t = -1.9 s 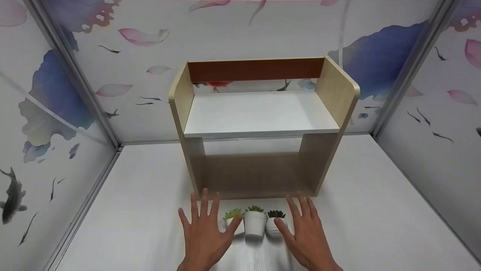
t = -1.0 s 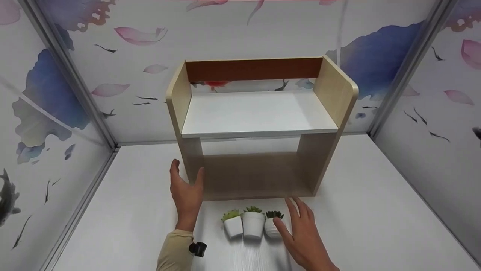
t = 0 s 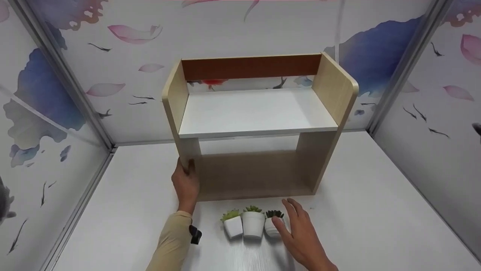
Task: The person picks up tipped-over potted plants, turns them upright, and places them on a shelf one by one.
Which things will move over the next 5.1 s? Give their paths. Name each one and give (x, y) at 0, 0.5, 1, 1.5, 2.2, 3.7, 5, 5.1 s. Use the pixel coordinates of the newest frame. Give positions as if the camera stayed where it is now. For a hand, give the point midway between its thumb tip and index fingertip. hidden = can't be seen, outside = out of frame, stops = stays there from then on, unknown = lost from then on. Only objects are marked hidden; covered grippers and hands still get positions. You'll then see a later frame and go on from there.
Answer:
dark green succulent in round ribbed white pot: (274, 223) (274, 223) (274, 222) (277, 221) (284, 221) (287, 225) (303, 189) (304, 182)
right hand: (280, 207) (279, 213) (278, 216) (280, 215) (289, 216) (289, 223) (301, 188) (303, 182)

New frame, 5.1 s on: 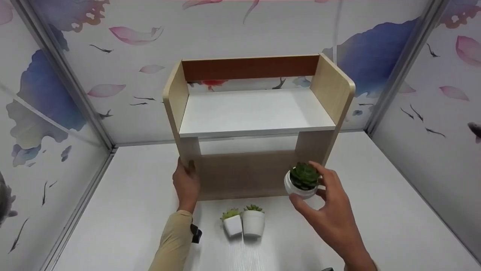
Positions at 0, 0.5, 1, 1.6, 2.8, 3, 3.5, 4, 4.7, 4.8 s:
dark green succulent in round ribbed white pot: (303, 180) (311, 139) (304, 105) (299, 107) stops
right hand: (302, 180) (311, 138) (305, 105) (300, 106) (313, 114) (308, 129) (287, 165) (275, 190) (265, 210) (263, 213)

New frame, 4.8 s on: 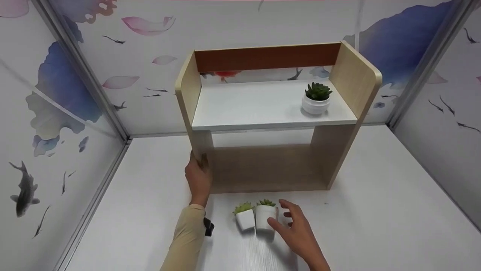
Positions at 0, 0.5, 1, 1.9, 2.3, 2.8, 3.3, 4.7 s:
right hand: (276, 208) (274, 213) (275, 212) (275, 214) (275, 214) (277, 216) stops

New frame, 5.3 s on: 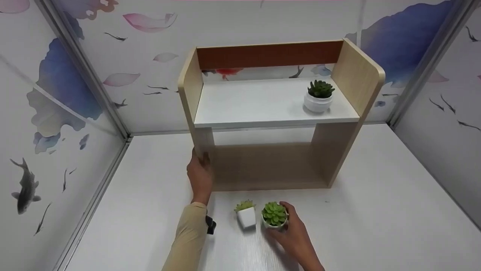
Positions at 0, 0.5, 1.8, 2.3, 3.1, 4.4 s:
bright green succulent in tall round white pot: (274, 216) (280, 206) (328, 126) (304, 62) (279, 89) (276, 95)
right hand: (276, 215) (280, 204) (325, 126) (303, 63) (281, 89) (287, 84)

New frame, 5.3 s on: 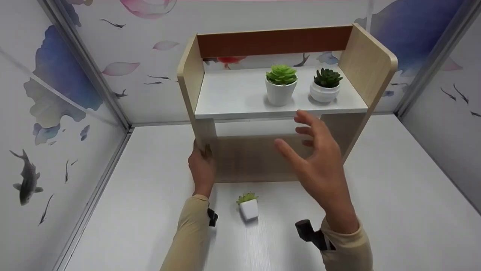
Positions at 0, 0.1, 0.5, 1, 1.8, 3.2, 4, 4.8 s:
right hand: (290, 129) (286, 137) (274, 166) (263, 186) (256, 198) (253, 199) (253, 201) (258, 209)

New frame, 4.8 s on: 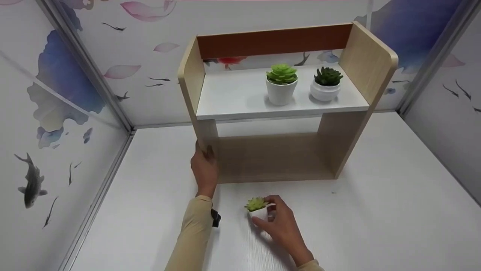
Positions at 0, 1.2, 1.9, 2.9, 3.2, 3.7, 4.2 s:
yellow-green succulent in square white pot: (257, 210) (259, 220) (260, 219) (260, 217) (263, 209) (271, 188) (267, 154)
right hand: (261, 209) (266, 226) (263, 214) (261, 218) (262, 208) (270, 186) (264, 152)

